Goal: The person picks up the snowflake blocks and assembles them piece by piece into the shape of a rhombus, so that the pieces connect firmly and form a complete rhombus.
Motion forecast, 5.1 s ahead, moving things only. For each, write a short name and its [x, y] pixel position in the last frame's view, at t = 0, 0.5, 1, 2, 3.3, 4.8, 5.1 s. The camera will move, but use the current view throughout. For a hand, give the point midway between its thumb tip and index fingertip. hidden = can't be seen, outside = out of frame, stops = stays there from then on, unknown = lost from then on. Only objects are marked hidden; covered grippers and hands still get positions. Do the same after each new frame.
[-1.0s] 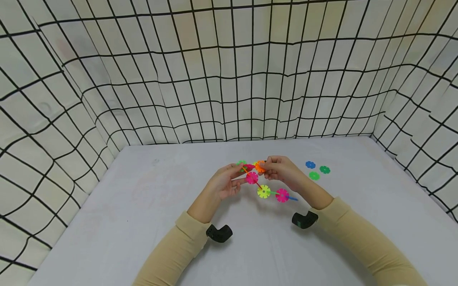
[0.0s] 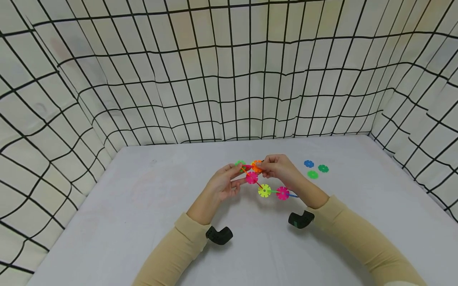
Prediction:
multicolored snowflake block chain: [259, 184] [260, 185] [257, 183] [259, 185] [258, 184] [255, 173] [254, 172]
orange snowflake block: [257, 167] [258, 169] [255, 168] [257, 170] [252, 169] [242, 164] [241, 165]
right hand: [251, 167] [252, 169] [249, 167] [250, 169] [247, 170] [271, 162] [270, 161]

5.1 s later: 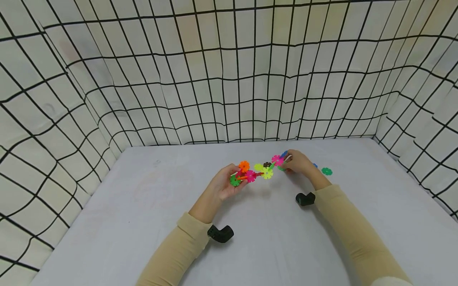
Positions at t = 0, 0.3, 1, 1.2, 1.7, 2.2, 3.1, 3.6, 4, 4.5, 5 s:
light green snowflake block: [282, 168] [284, 163] [289, 159] [288, 156] [279, 151] [267, 152] [251, 158] [249, 159] [249, 161] stops
right hand: [273, 163] [275, 161] [278, 156] [277, 153] [270, 149] [259, 149] [240, 153] [238, 154] [238, 156] [242, 159] [243, 163]

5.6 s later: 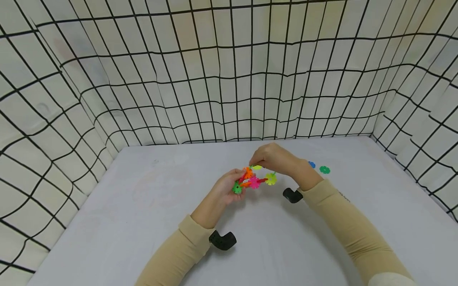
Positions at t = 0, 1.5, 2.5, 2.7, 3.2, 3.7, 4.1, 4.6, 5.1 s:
multicolored snowflake block chain: [255, 182] [255, 185] [259, 182] [258, 182] [257, 184] [257, 185] [257, 183] [253, 178] [246, 167]
orange snowflake block: [248, 172] [249, 176] [250, 171] [250, 171] [250, 173] [249, 174] [248, 172] [243, 169] [234, 163]
light green snowflake block: hidden [253, 170] [255, 165] [254, 165] [254, 168] [252, 169] [253, 165] [246, 161] [235, 154]
left hand: [236, 172] [237, 174] [238, 170] [238, 170] [238, 172] [237, 172] [238, 170] [234, 165] [225, 157]
right hand: [243, 166] [245, 171] [247, 165] [247, 165] [246, 169] [244, 169] [243, 166] [256, 148] [263, 150]

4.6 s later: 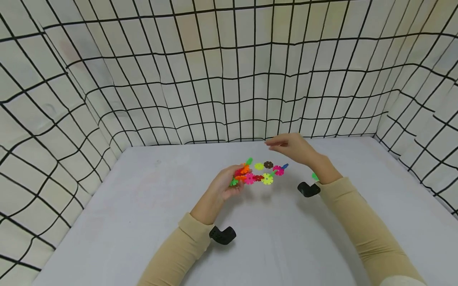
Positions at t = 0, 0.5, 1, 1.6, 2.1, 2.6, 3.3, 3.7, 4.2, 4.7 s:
multicolored snowflake block chain: [256, 178] [249, 167] [248, 164] [244, 166] [244, 167] [245, 167] [247, 169] [248, 171] stops
orange snowflake block: [245, 169] [237, 163] [236, 163] [230, 165] [231, 166] [232, 166] [233, 167] [235, 168] stops
light green snowflake block: [249, 161] [238, 155] [235, 154] [229, 156] [231, 157] [232, 157] [234, 158] [235, 159] stops
brown snowflake block: [268, 164] [268, 164] [268, 164] [267, 163] [270, 165] [278, 159] [266, 144] [251, 145] [242, 149] [241, 149]
left hand: [236, 165] [227, 157] [225, 157] [223, 155] [225, 155] [225, 155] [226, 156] [227, 158] [228, 158] [231, 159]
right hand: [259, 148] [266, 151] [262, 160] [259, 164] [263, 162] [270, 156] [259, 141] [242, 143] [233, 146] [232, 147]

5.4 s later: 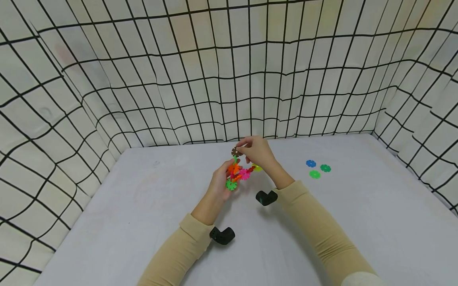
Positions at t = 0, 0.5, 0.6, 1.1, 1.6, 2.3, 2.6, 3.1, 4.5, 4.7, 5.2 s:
multicolored snowflake block chain: [245, 174] [244, 173] [244, 173] [245, 174] [243, 173] [236, 167] [237, 168] [238, 168] [238, 169] [240, 169] [243, 171]
orange snowflake block: [234, 169] [236, 169] [235, 169] [236, 170] [234, 169] [225, 165] [226, 166] [226, 166] [227, 167] [229, 167] [232, 168]
light green snowflake block: [236, 160] [237, 159] [237, 159] [238, 159] [236, 159] [225, 156] [226, 156] [227, 157] [229, 157] [230, 158] [234, 158]
brown snowflake block: [236, 152] [237, 153] [237, 152] [238, 154] [236, 153] [224, 149] [225, 150] [226, 151] [227, 151] [229, 151] [233, 152]
yellow snowflake block: [258, 168] [258, 168] [258, 168] [258, 168] [258, 168] [258, 168] [258, 168] [255, 166] [266, 159] [268, 154] [262, 149]
left hand: [229, 159] [229, 159] [228, 159] [230, 160] [227, 160] [216, 157] [217, 157] [218, 157] [220, 157] [221, 157] [225, 158]
right hand: [228, 149] [229, 150] [228, 150] [230, 150] [236, 145] [252, 146] [251, 156] [249, 164] [258, 156] [260, 151] [255, 146]

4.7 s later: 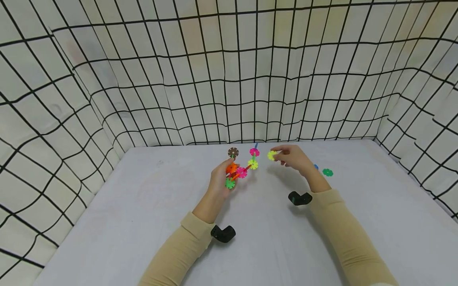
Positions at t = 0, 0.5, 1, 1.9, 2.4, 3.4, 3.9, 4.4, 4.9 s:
multicolored snowflake block chain: [243, 171] [247, 172] [250, 175] [254, 178] [255, 179] [256, 180] [254, 178] stops
orange snowflake block: [233, 168] [235, 169] [240, 171] [244, 173] [246, 174] [247, 175] [243, 174] [241, 175] [238, 176]
light green snowflake block: [234, 159] [237, 160] [243, 161] [248, 161] [250, 163] [250, 164] [245, 164] [241, 166] [238, 168]
brown snowflake block: [233, 153] [237, 153] [243, 155] [249, 157] [250, 158] [252, 159] [246, 158] [241, 159] [239, 160]
yellow snowflake block: [273, 156] [267, 150] [260, 148] [257, 153] [258, 155] [260, 155] [254, 153] [246, 153] [245, 154]
left hand: [225, 159] [229, 159] [232, 160] [236, 157] [239, 158] [240, 159] [235, 160] [233, 163] [232, 162]
right hand: [263, 154] [259, 148] [252, 147] [250, 153] [253, 156] [254, 154] [279, 146] [297, 161] [305, 166]

